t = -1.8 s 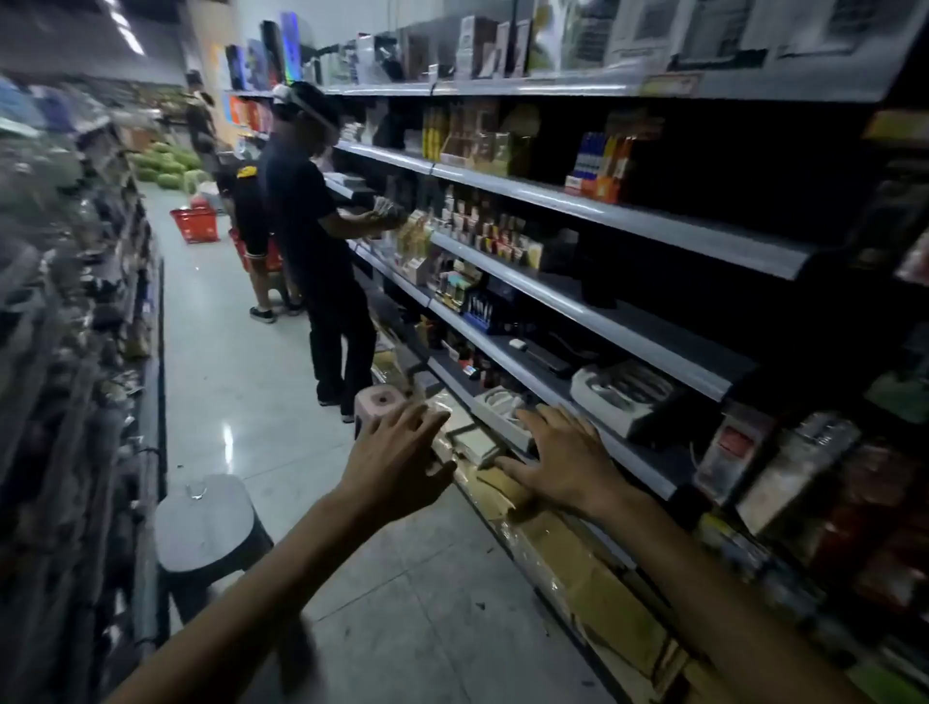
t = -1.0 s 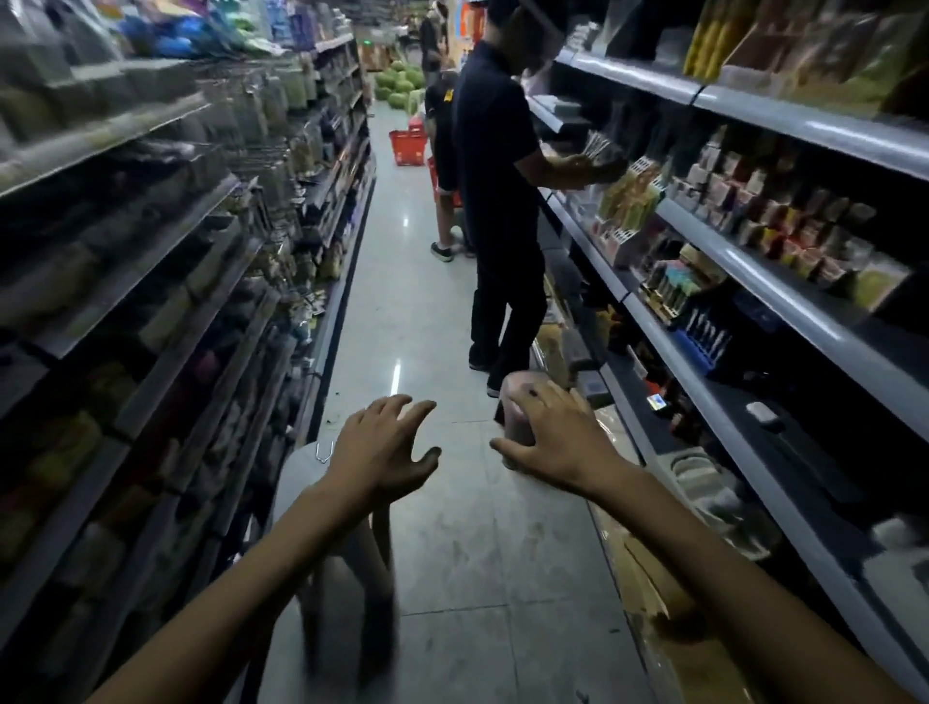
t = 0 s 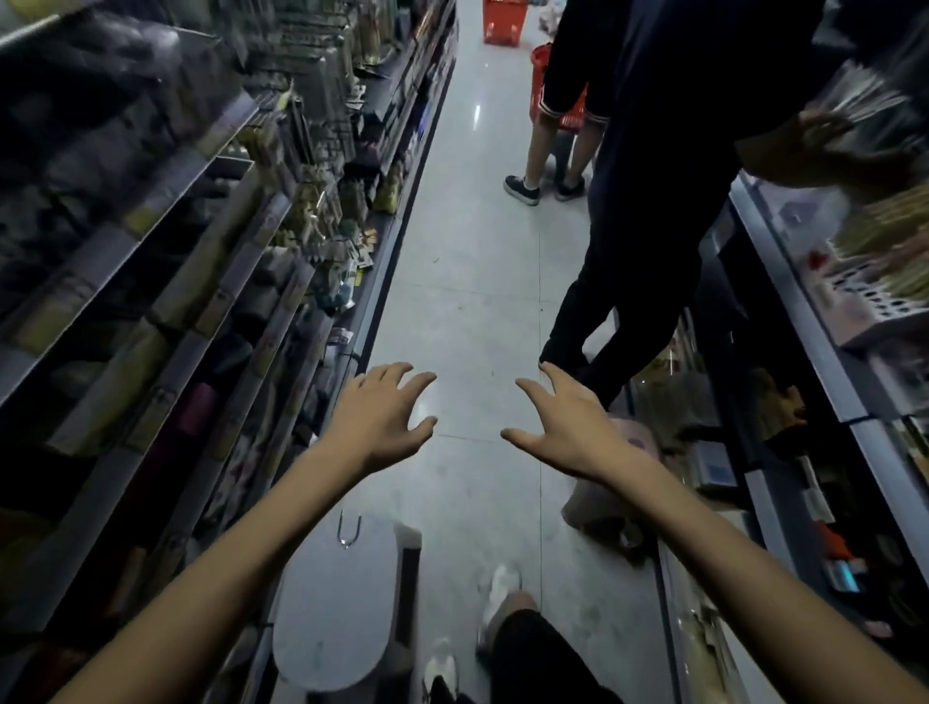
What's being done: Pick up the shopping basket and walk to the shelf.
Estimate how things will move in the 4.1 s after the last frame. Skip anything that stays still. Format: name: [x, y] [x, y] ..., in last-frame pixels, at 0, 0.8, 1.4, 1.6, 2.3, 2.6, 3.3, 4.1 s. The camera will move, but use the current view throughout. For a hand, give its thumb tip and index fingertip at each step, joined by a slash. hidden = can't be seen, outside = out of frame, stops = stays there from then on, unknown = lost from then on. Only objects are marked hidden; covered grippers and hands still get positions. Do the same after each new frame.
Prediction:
left hand: [433, 416]/[429, 370] [454, 181]/[441, 164] [415, 85]/[406, 82] [420, 65]/[413, 67] [447, 9]/[438, 16] [444, 3]/[437, 12] outside outside
right hand: [505, 429]/[523, 378] [495, 191]/[505, 173] [454, 98]/[464, 91] [456, 82]/[467, 78] [461, 23]/[472, 24] [460, 19]/[470, 20] outside outside

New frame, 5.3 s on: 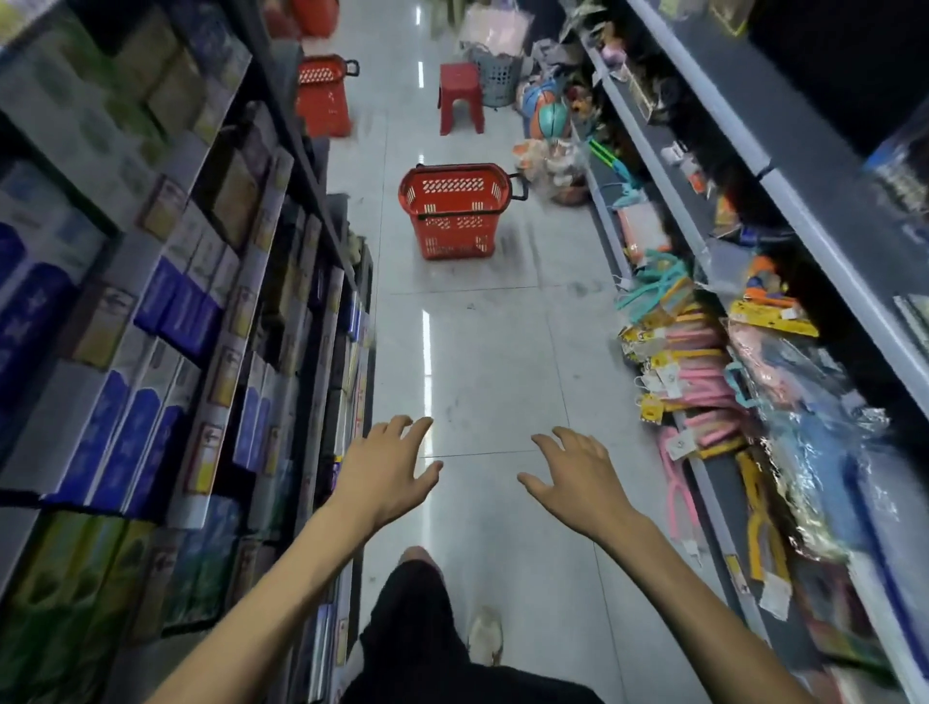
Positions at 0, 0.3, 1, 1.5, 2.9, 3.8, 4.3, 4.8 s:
red shopping basket: [456, 209] [456, 209] [456, 209] [456, 209] [461, 214] [491, 143] [539, 83] [572, 93]
left hand: [440, 461]/[428, 417] [428, 353]/[420, 331] [446, 187]/[433, 191] [467, 127]/[454, 145] [411, 199]/[399, 182] [431, 101]/[419, 88] [479, 22]/[475, 3] [533, 11]/outside
right hand: [522, 472]/[536, 435] [497, 346]/[507, 323] [504, 189]/[511, 185] [505, 132]/[517, 145] [497, 191]/[511, 186] [543, 106]/[557, 102] [604, 49]/[627, 37] [623, 79]/[647, 78]

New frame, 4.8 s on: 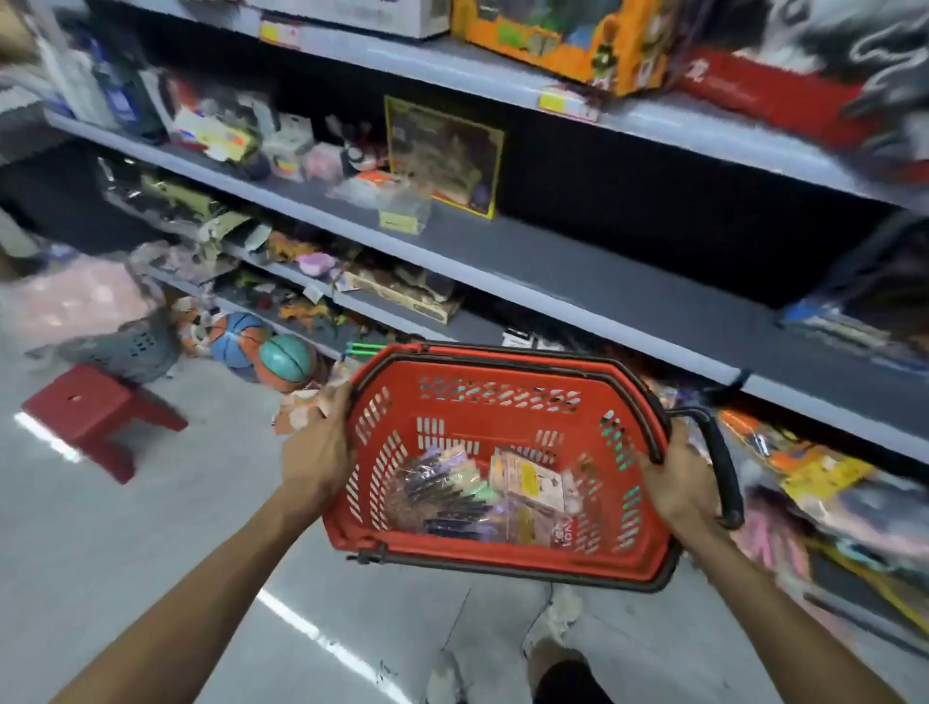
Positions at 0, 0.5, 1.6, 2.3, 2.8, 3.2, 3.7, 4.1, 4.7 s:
red shopping basket: [501, 464] [783, 642] outside hidden hidden hidden hidden hidden hidden
left hand: [362, 435]/[347, 379] [645, 490]/[662, 434] outside unknown
right hand: [633, 453]/[668, 435] outside unknown

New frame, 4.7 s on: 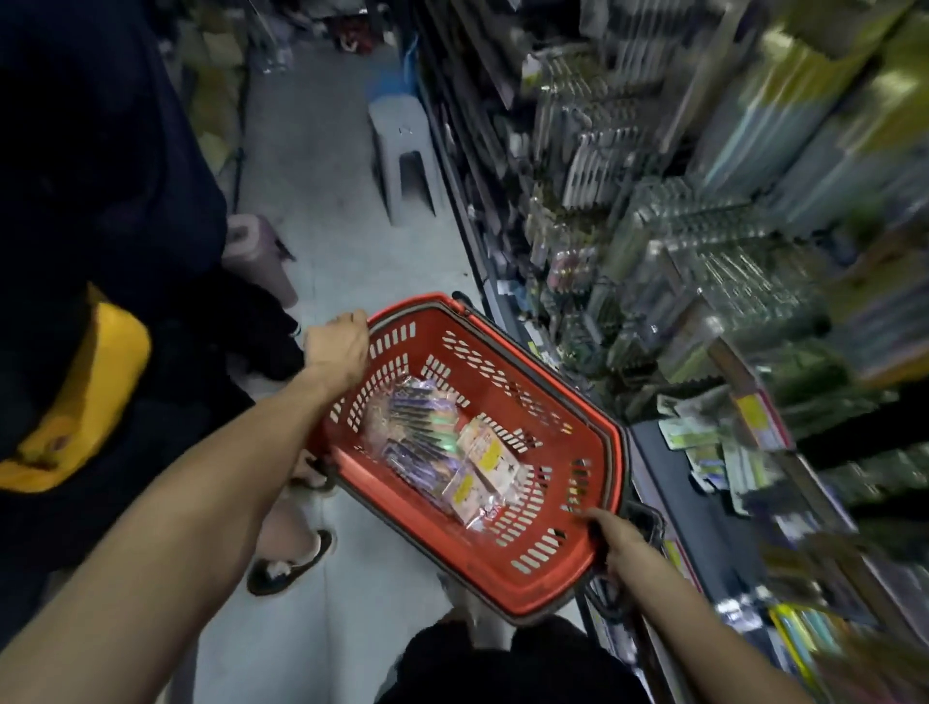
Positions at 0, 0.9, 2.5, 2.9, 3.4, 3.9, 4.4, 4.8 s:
red shopping basket: [472, 453] [406, 223] [396, 100] [380, 105] [355, 110] [340, 74] [327, 40] [317, 23]
left hand: [355, 348]/[352, 327] [304, 216]/[283, 200] [339, 73]/[340, 75] [353, 83]/[360, 71] [375, 75]/[389, 71] [387, 50]/[401, 46] [385, 25]/[403, 21] [377, 8]/[391, 7]
right hand: [566, 521]/[574, 527] [492, 210]/[509, 223] [458, 106]/[470, 119] [423, 121]/[421, 133] [357, 137]/[349, 153] [311, 95]/[302, 108] [280, 53]/[272, 65] [271, 35]/[264, 47]

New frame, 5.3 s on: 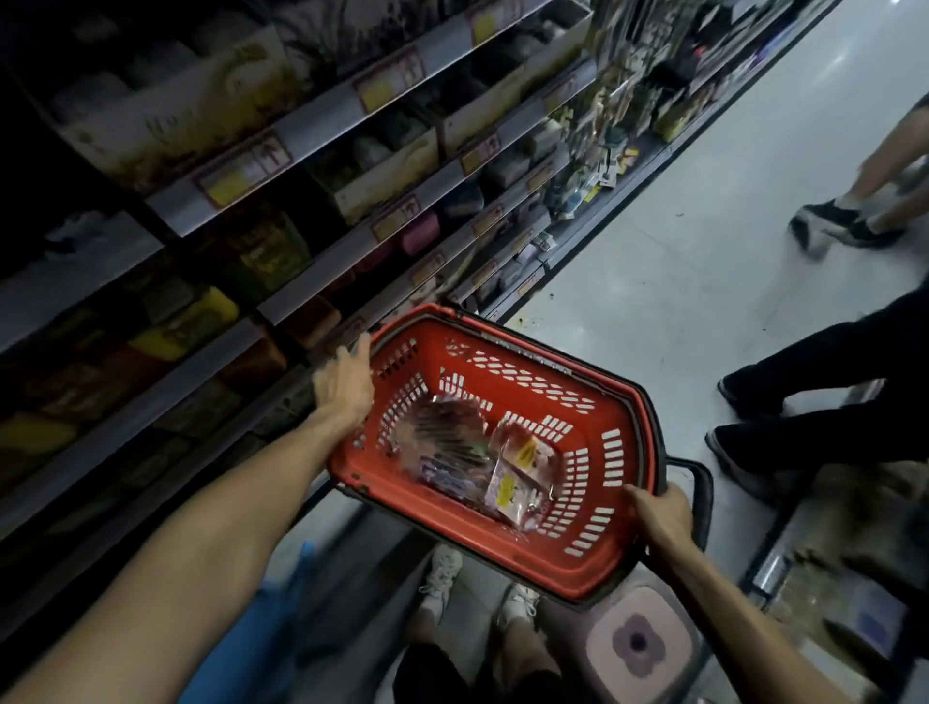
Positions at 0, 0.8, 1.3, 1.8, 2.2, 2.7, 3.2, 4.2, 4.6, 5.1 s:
red shopping basket: [496, 453] [450, 447] [444, 403] [398, 420] [412, 399] [408, 402] [409, 404] [430, 390] [422, 396] [418, 394]
left hand: [364, 373]/[360, 340] [349, 482]/[297, 446] [407, 480]/[401, 479] [360, 502]/[358, 512] [362, 476]/[355, 488] [385, 479]/[380, 485] [385, 477]/[380, 488] [421, 502]/[358, 481] [429, 506]/[365, 499] [417, 510]/[359, 500]
right hand: [620, 493]/[635, 496] [549, 505]/[566, 517] [513, 469]/[534, 470] [470, 472]/[487, 464] [476, 462]/[487, 462] [489, 458]/[498, 459] [494, 462]/[505, 459] [532, 398]/[536, 378] [520, 383]/[520, 360] [515, 390]/[521, 366]

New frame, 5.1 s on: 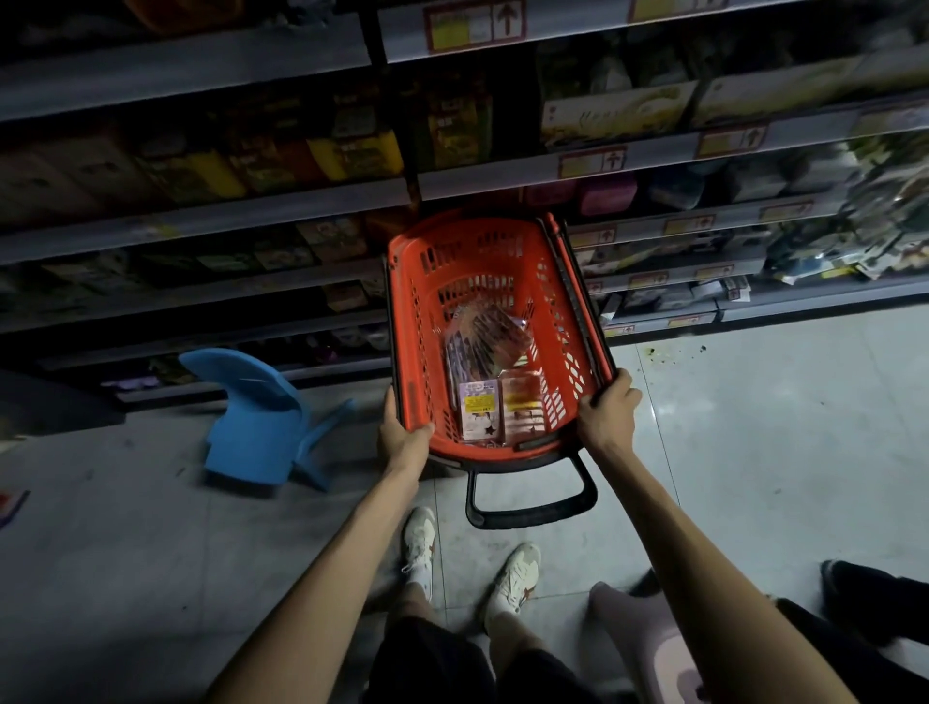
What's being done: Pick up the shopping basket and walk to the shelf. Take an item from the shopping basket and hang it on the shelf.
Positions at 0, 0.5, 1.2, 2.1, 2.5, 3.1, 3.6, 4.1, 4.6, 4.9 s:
purple scissors pack: [479, 411] [479, 411] [479, 411] [480, 391] [481, 381] [489, 344] [459, 313] stops
left hand: [429, 429]/[392, 386] [437, 432]/[416, 405] [426, 355]/[420, 355] [431, 356]/[432, 358] [444, 363]/[454, 346] [461, 313]/[466, 303] [457, 309]/[457, 300] [458, 316]/[455, 313] [459, 321]/[462, 315] [456, 314]/[460, 305]
right hand: [587, 395]/[610, 379] [545, 448]/[565, 415] [467, 423]/[474, 416] [480, 400]/[482, 399] [499, 388]/[525, 375] [488, 365]/[496, 363] [489, 382]/[494, 388] [504, 406]/[527, 393] [515, 395]/[517, 390] [515, 373]/[524, 366]

